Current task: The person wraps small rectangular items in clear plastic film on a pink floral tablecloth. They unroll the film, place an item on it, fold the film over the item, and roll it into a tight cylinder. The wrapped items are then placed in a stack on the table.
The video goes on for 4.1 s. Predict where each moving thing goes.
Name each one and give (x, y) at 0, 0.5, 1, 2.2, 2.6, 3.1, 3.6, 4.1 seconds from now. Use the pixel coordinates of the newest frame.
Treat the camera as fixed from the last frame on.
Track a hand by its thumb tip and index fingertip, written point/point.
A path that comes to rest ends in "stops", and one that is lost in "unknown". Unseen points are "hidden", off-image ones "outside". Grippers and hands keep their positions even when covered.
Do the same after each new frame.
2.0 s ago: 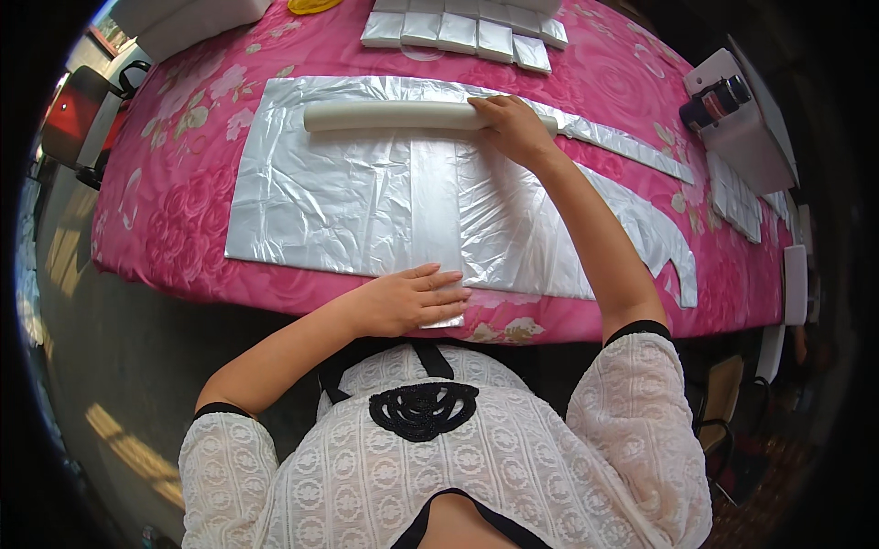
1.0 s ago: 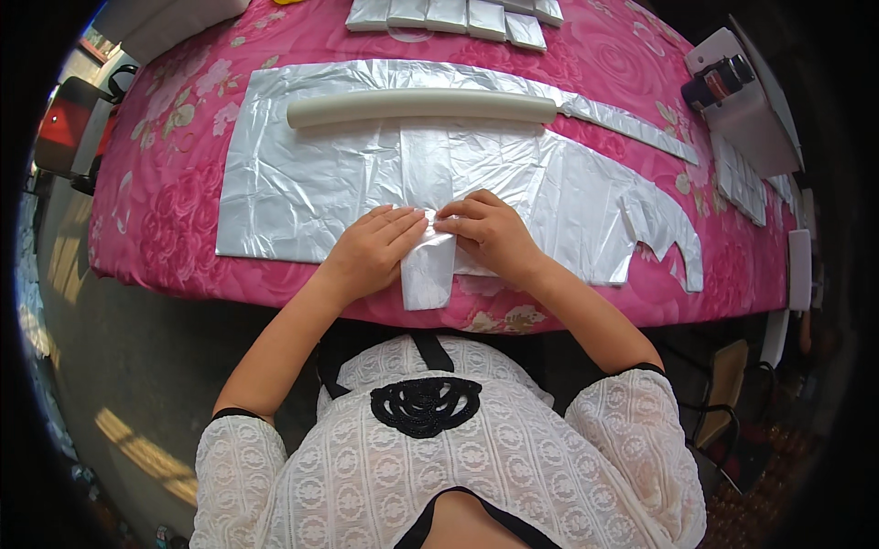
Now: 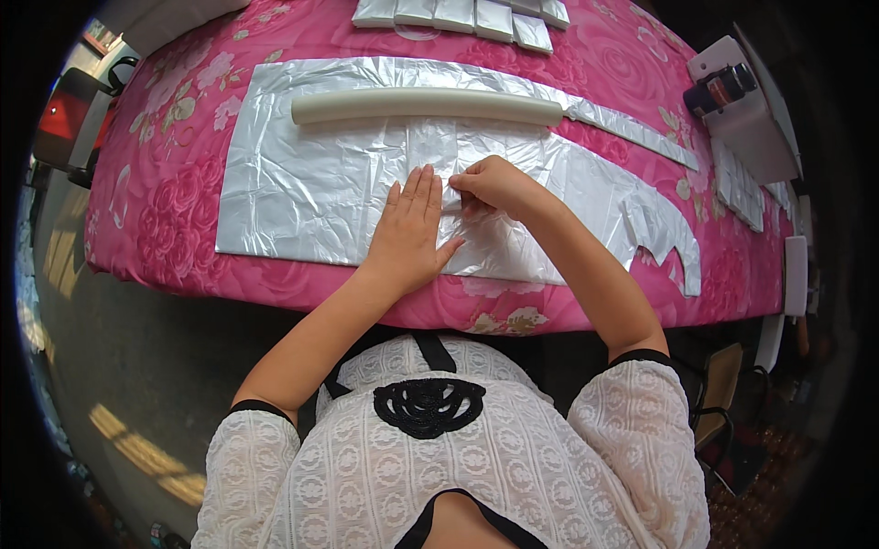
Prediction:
folded translucent plastic apron: (431, 172) (432, 170) (436, 169) (424, 185) (438, 184) (436, 188) (354, 285) (398, 227)
left hand: (455, 240)/(438, 178) (443, 232)/(431, 173) (411, 199)/(430, 170) (405, 202)/(380, 156) (450, 222)/(418, 156) (438, 233)/(401, 161) (348, 321)/(362, 325) (358, 297)/(351, 268)
right hand: (450, 180)/(462, 202) (453, 201)/(457, 160) (462, 187)/(441, 163) (436, 184)/(452, 200) (437, 186)/(451, 202) (454, 204)/(460, 189) (331, 304)/(330, 241) (432, 214)/(431, 208)

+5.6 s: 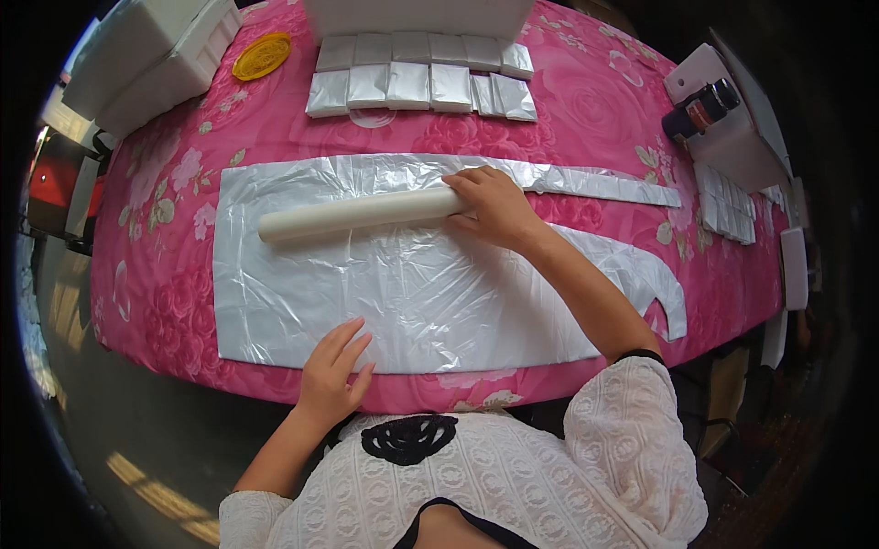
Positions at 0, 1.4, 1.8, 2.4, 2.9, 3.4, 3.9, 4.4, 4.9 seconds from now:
white roller tube: (382, 210) (490, 301) (492, 301) (496, 304) (489, 295) (492, 295) (487, 293) stops
translucent plastic apron sheet: (391, 268) (391, 268) (444, 264) (428, 253) (410, 242) (417, 256) (408, 259) (412, 255) (414, 248)
left hand: (368, 365)/(368, 334) (494, 345)/(509, 298) (496, 344)/(509, 296) (525, 322)/(523, 321) (283, 281)/(286, 287) (336, 277)/(344, 247) (467, 296)/(469, 249) stops
right hand: (454, 209)/(451, 169) (667, 282)/(669, 272) (668, 290)/(675, 288) (496, 385)/(502, 358) (478, 394)/(503, 388) (486, 390)/(502, 390) (483, 369)/(501, 369) (497, 164)/(484, 185) (663, 164)/(658, 149)

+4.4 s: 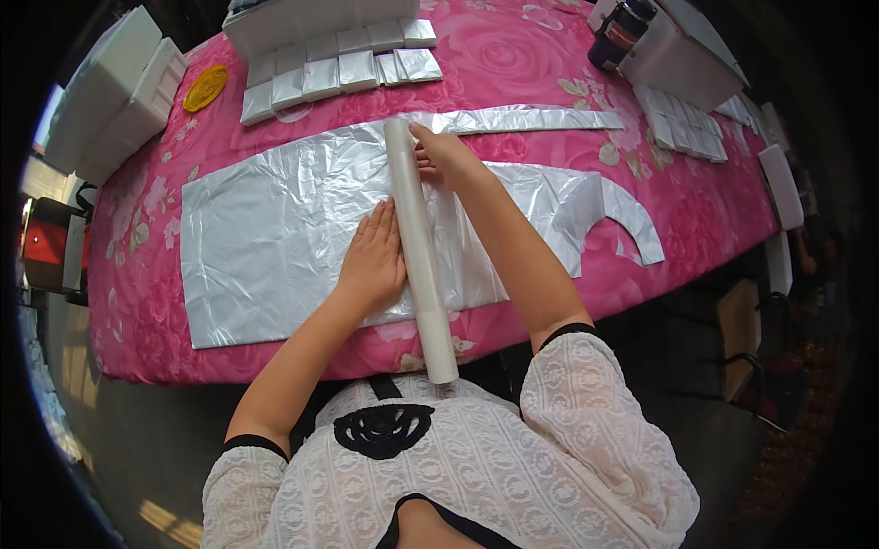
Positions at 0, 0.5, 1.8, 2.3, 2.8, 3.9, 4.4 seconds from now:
white roller tube: (419, 247) (419, 247) (426, 239) (298, 267) (235, 293) (312, 249) (341, 230)
translucent plastic apron sheet: (343, 224) (348, 219) (315, 237) (297, 239) (226, 261) (295, 179) (337, 171)
left hand: (400, 252)/(395, 207) (398, 253)/(394, 209) (366, 252)/(366, 203) (230, 316)/(206, 276) (250, 385)/(220, 370) (334, 358)/(339, 336) (370, 343)/(356, 321)
right hand: (410, 124)/(408, 150) (592, 91)/(583, 78) (445, 268)/(428, 226) (271, 384)/(249, 362) (222, 311)/(201, 289) (258, 196)/(273, 175) (333, 236)/(349, 234)

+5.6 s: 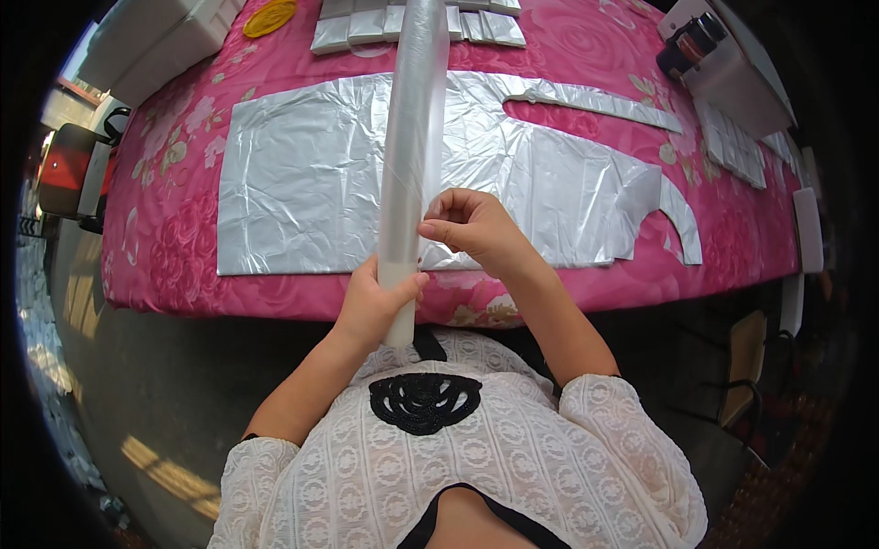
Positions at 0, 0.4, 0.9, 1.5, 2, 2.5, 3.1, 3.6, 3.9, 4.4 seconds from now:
white roller tube: (408, 165) (401, 159) (394, 176) (386, 270) (390, 275) (383, 284) (412, 242) (425, 177) (422, 182) (512, 127)
translucent plastic apron sheet: (415, 117) (410, 111) (399, 121) (424, 223) (425, 225) (427, 223) (456, 185) (448, 152) (438, 160) (437, 188)
left hand: (425, 278)/(416, 265) (417, 269)/(411, 253) (387, 248)/(416, 262) (371, 329)/(368, 325) (369, 325)/(369, 332) (360, 345)/(363, 344) (319, 285)/(322, 252) (434, 303)/(442, 229) (458, 317)/(450, 239) (443, 315)/(455, 239)
right hand: (421, 227)/(431, 224) (414, 234)/(425, 231) (390, 275)/(394, 241) (357, 319)/(373, 284) (479, 134)/(482, 147) (487, 139)/(492, 149) (514, 99)/(512, 103) (479, 95)/(482, 99) (451, 197)/(447, 161) (558, 185)/(562, 147)

